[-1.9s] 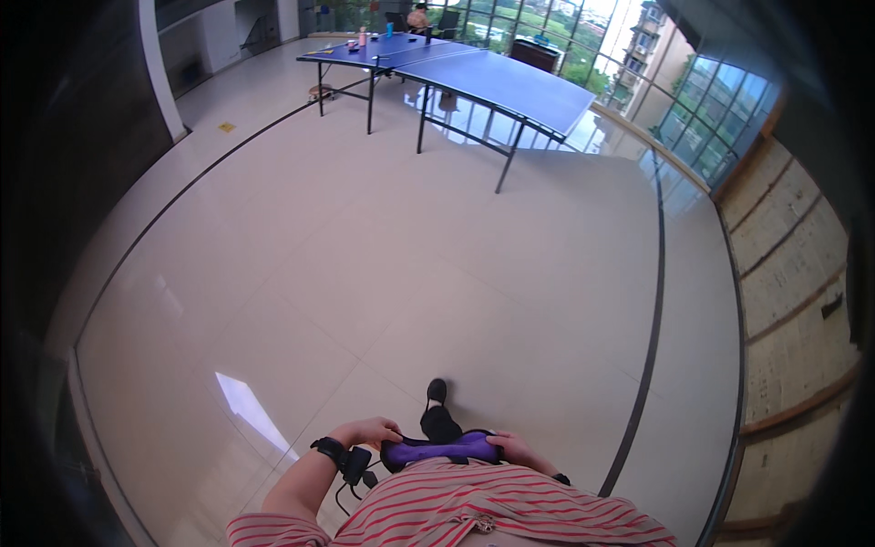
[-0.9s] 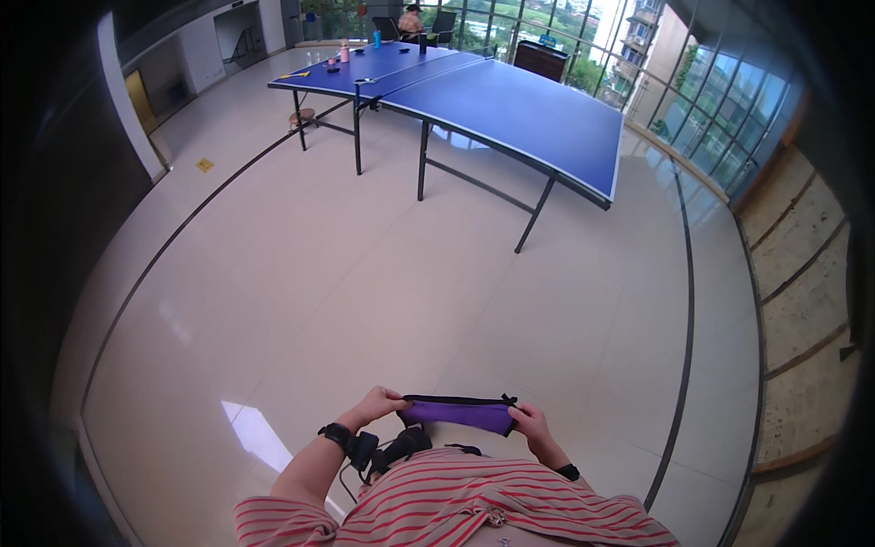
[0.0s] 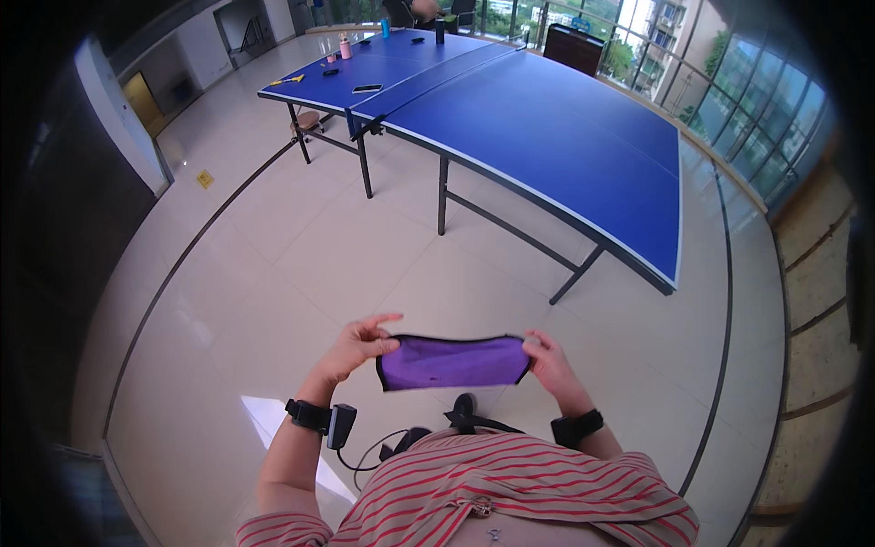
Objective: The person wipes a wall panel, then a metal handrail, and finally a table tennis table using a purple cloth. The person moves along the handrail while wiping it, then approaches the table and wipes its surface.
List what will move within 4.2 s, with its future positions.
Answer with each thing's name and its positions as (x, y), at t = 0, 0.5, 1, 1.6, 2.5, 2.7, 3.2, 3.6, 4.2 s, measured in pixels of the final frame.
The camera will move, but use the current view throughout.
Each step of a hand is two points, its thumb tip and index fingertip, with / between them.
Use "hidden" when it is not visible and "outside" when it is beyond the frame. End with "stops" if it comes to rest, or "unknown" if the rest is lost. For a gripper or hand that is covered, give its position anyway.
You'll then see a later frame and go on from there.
purple cloth with black trim: (453, 362) (461, 293) (431, 186) (430, 148) (496, 122) (470, 117) (435, 104) (462, 117) (423, 111)
left hand: (394, 341)/(400, 322) (413, 263)/(420, 274) (427, 174)/(434, 184) (425, 143)/(425, 147) (388, 110)/(390, 102) (389, 113)/(390, 108) (384, 114)/(384, 111) (384, 118)/(386, 114) (405, 108)/(411, 99)
right hand: (527, 341)/(525, 329) (508, 277)/(509, 261) (442, 182)/(445, 167) (434, 142)/(431, 146) (488, 129)/(493, 123) (465, 126)/(466, 120) (432, 112)/(430, 105) (463, 125)/(462, 116) (429, 117)/(424, 110)

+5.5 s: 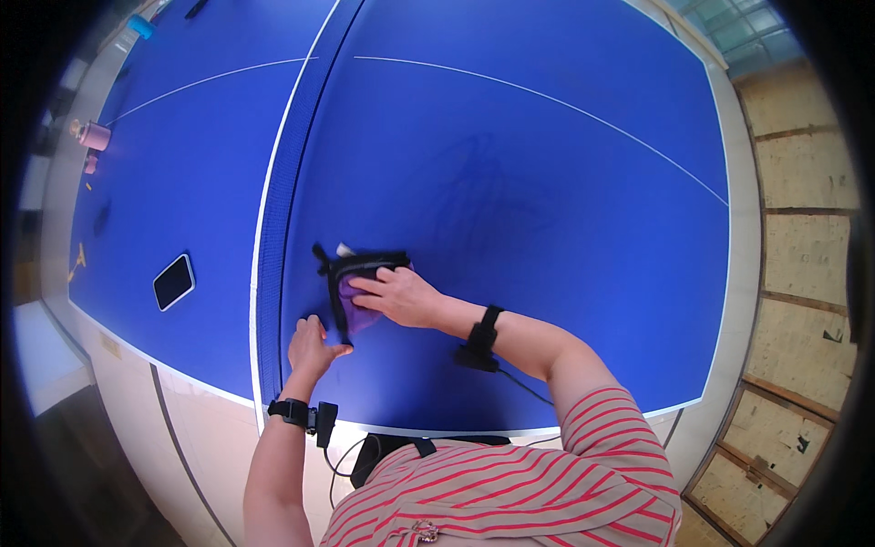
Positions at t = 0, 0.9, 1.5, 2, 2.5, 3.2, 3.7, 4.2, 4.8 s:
purple cloth with black trim: (361, 286) (387, 143) (481, 195) (508, 280) (525, 306) (607, 264) (432, 372) (471, 356) (427, 340)
left hand: (347, 351)/(320, 336) (348, 355)/(320, 340) (349, 342)/(321, 327) (370, 392)/(347, 383) (377, 397)/(352, 383) (384, 408)/(356, 384) (386, 408)/(358, 382) (385, 406)/(370, 380) (377, 397)/(377, 377)
right hand: (387, 290)/(369, 288) (406, 170)/(390, 156) (480, 228)/(476, 204) (514, 316)/(508, 292) (526, 333)/(518, 319) (590, 280)/(594, 258) (456, 380)/(434, 383) (490, 369)/(470, 364) (437, 365)/(421, 344)

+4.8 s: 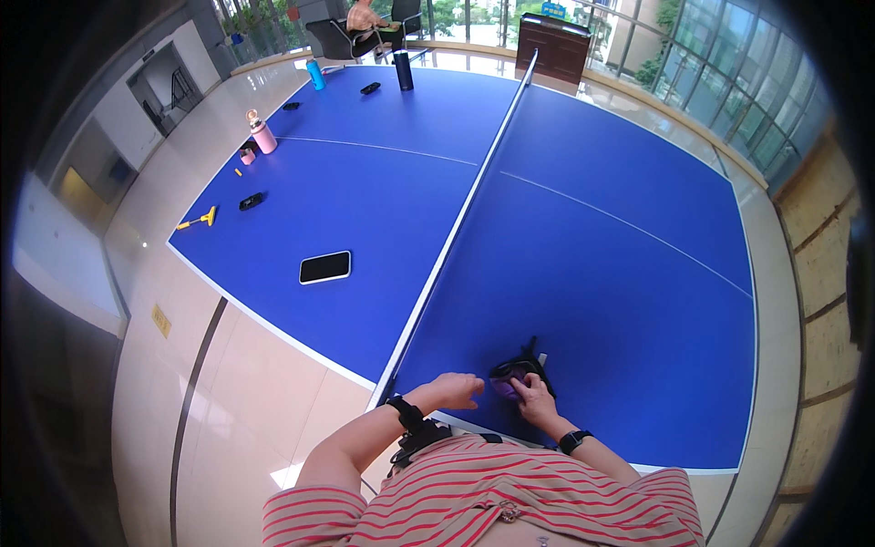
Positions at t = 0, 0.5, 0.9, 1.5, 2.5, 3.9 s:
purple cloth with black trim: (517, 379) (449, 398) (439, 396) (449, 394) (528, 353) (528, 352)
left hand: (472, 409)/(476, 394) (431, 340)/(432, 302) (428, 340)/(422, 306) stops
right hand: (520, 402)/(511, 381) (462, 410)/(441, 410) (444, 407)/(424, 406) (461, 415)/(444, 416) (530, 375)/(529, 353) (525, 367)/(531, 352)

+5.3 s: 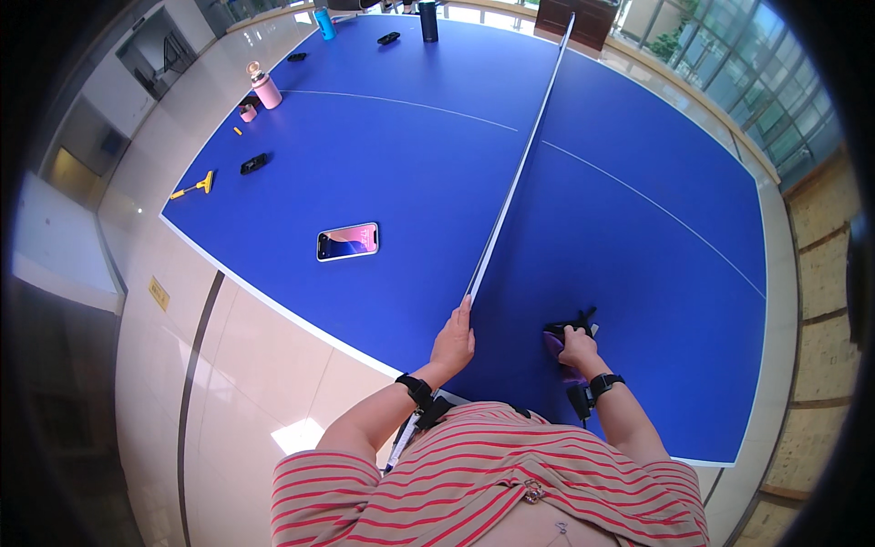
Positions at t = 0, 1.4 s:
left hand: (469, 330)/(465, 295) (359, 267)/(356, 227)

